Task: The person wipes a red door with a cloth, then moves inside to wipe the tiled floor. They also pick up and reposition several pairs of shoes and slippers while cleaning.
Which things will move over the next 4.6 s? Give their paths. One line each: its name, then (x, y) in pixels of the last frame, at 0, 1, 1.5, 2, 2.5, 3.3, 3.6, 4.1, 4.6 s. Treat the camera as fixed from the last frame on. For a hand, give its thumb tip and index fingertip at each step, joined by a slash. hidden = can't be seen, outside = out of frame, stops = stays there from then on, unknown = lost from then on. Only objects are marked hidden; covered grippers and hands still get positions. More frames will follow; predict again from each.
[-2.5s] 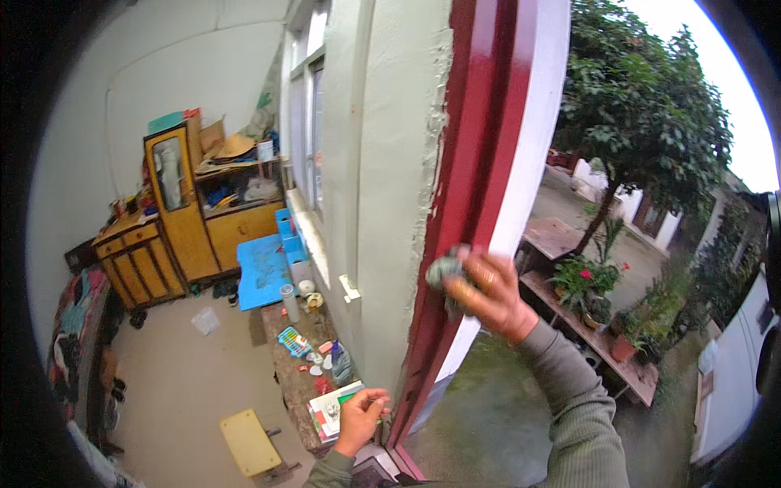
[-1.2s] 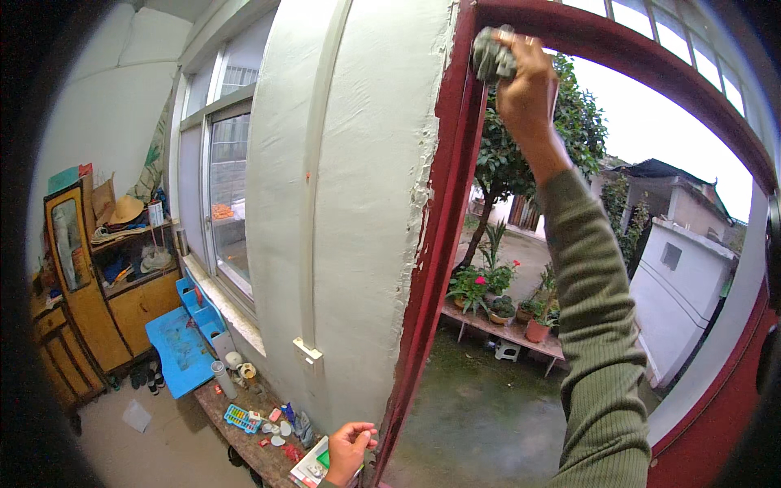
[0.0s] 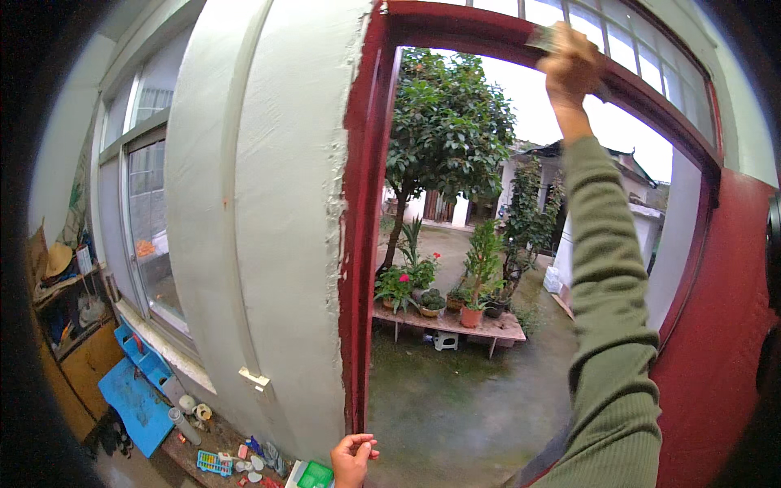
gray-green cleaning cloth: (548, 43) (708, 151) (708, 252) (744, 256) (754, 264) (731, 355) (763, 239) (720, 309) (685, 349)
left hand: (368, 441)/(371, 434) (473, 423)/(476, 417) (509, 424)/(512, 420) (566, 418)/(568, 416) (669, 368)/(665, 333) (681, 351)/(672, 329) (679, 348)/(674, 330) (676, 342)/(676, 334) (673, 334)/(679, 334)
right hand: (556, 47)/(552, 22) (712, 157)/(714, 140) (706, 247)/(704, 234) (740, 253)/(738, 239) (759, 258)/(756, 243) (724, 351)/(723, 335) (759, 244)/(756, 234) (717, 319)/(712, 309) (681, 353)/(677, 342)

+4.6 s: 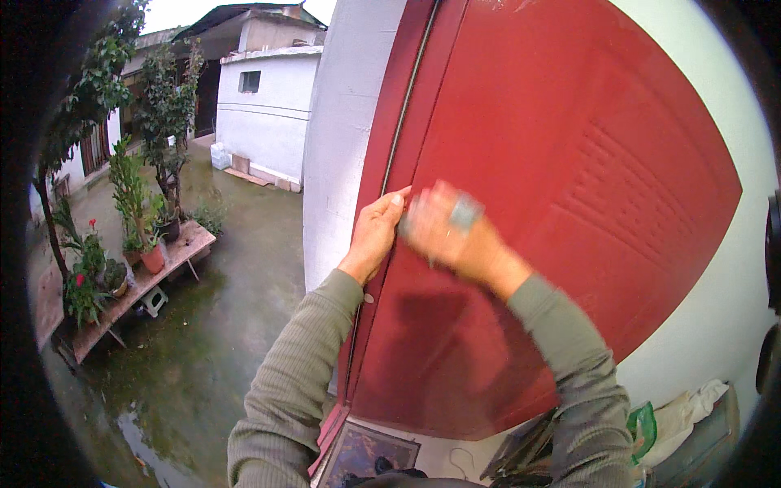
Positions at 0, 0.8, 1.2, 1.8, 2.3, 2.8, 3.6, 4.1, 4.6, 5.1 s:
gray-green cleaning cloth: (439, 220) (457, 121) (477, 221) (586, 188) (635, 207) (665, 138) (698, 161) (722, 203) (734, 194) (719, 171)
left hand: (399, 196)/(409, 189) (407, 201)/(407, 152) (456, 220)/(469, 184) (574, 179)/(589, 169) (616, 200)/(643, 188) (660, 138)/(663, 133) (622, 232)/(651, 199) (621, 233)/(650, 194) (601, 222)/(645, 190) (597, 219)/(641, 188)
right hand: (433, 226)/(416, 212) (439, 137)/(428, 106) (478, 219)/(469, 194) (589, 198)/(591, 179) (642, 205)/(647, 192) (668, 151)/(675, 137) (686, 155)/(696, 144) (715, 206)/(721, 194) (734, 187)/(726, 181) (728, 161)/(721, 155)

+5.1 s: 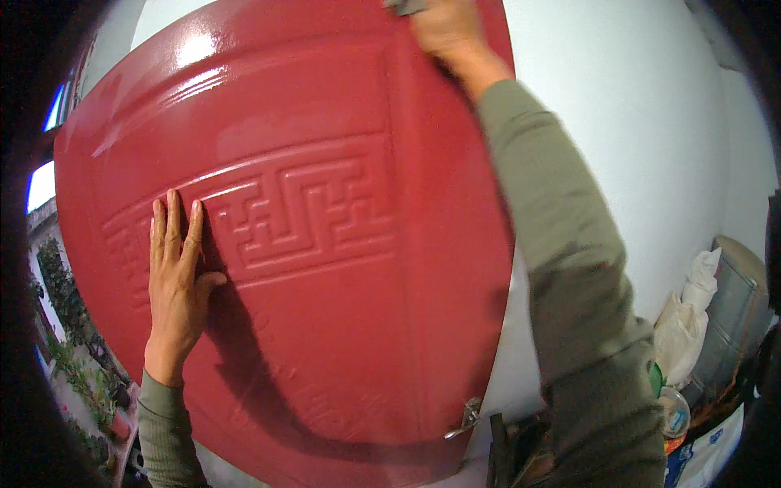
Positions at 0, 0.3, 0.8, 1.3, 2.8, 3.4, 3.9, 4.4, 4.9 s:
gray-green cleaning cloth: (408, 6) (478, 118) (521, 131) (452, 182) (377, 361) (390, 300) (211, 288) (407, 151) (136, 245)
left hand: (199, 276)/(197, 202) (199, 269)/(200, 196) (199, 262)/(205, 196) (209, 258)/(205, 204) (353, 381)/(357, 363) (359, 320)/(361, 302) (208, 319)/(200, 312) (388, 159)/(381, 147) (142, 282)/(132, 267)
right hand: outside (480, 151)/(469, 114) (514, 135)/(499, 100) (458, 218)/(434, 187) (372, 383)/(354, 369) (393, 315)/(373, 303) (221, 335)/(199, 307) (369, 191)/(373, 143) (143, 294)/(129, 265)

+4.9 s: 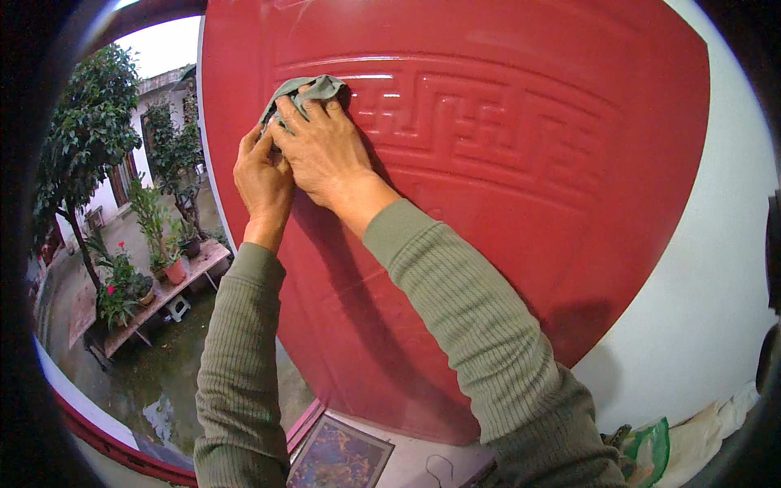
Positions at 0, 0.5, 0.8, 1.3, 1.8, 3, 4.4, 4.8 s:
gray-green cleaning cloth: (300, 100) (622, 100) (362, 153) (399, 257) (413, 327) (329, 242) (308, 308) (279, 279)
left hand: (291, 137)/(285, 120) (602, 113)/(592, 78) (353, 183)/(339, 155) (387, 274)/(377, 245) (395, 335)/(396, 315) (316, 272)/(312, 252) (299, 315)/(290, 291) (289, 284)/(274, 266)
right hand: (291, 146)/(284, 115) (579, 125)/(595, 85) (361, 196)/(346, 159) (403, 286)/(385, 262) (414, 348)/(400, 328) (334, 284)/(317, 254) (491, 301)/(483, 278) (554, 285)/(553, 256)

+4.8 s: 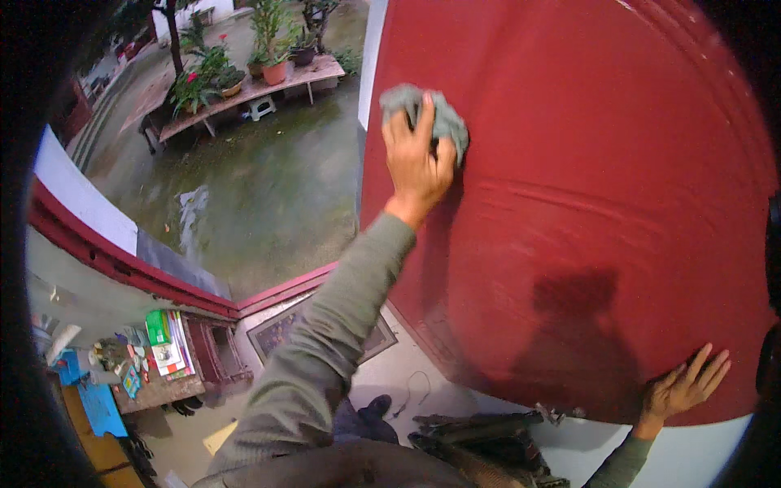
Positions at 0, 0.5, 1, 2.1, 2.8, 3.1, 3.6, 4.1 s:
gray-green cleaning cloth: (426, 120) (403, 139) (369, 220) (454, 268) (543, 287) (609, 328) (555, 349) (652, 411)
left hand: (436, 134)/(429, 100) (407, 149)/(396, 124) (378, 226)/(366, 207) (465, 284)/(466, 256) (538, 323)/(566, 320) (573, 352)/(596, 354) (539, 362)/(563, 362) (567, 316)/(594, 318)
right hand: (691, 365)/(712, 341) (684, 363)/(714, 343) (686, 357)/(714, 337) (692, 359)/(713, 336) (684, 348)/(703, 329) (591, 386)/(600, 375) (554, 356)/(555, 343) (649, 390)/(660, 404)

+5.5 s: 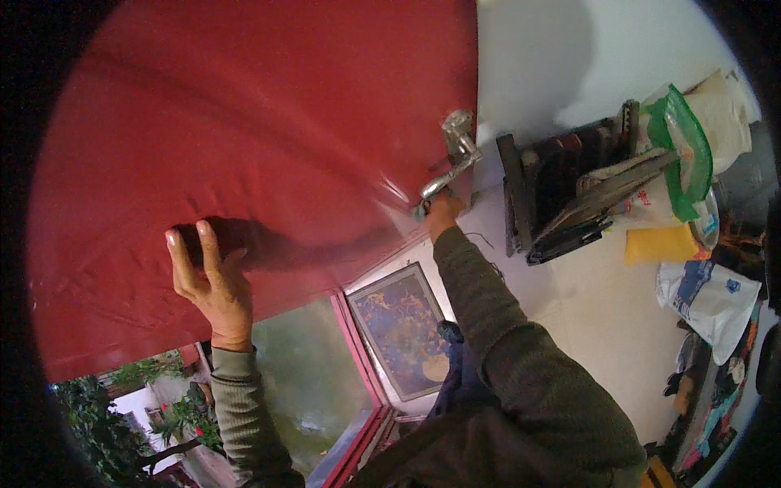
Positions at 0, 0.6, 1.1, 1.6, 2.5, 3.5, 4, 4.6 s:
gray-green cleaning cloth: (423, 209) (393, 222) (364, 239) (363, 201) (271, 257) (149, 302) (252, 260) (239, 266)
left hand: (233, 245)/(203, 224) (241, 236)/(213, 207) (231, 304)/(206, 272) (302, 385)/(271, 371) (277, 283)/(258, 278) (373, 349)/(370, 343) (361, 347)/(354, 341) (365, 349)/(360, 344)
right hand: (433, 186)/(443, 185) (387, 209)/(394, 205) (362, 228)/(376, 212) (368, 186)/(368, 175) (274, 259)/(251, 239) (170, 292)/(165, 321) (269, 259)/(264, 263) (262, 269)/(257, 283)

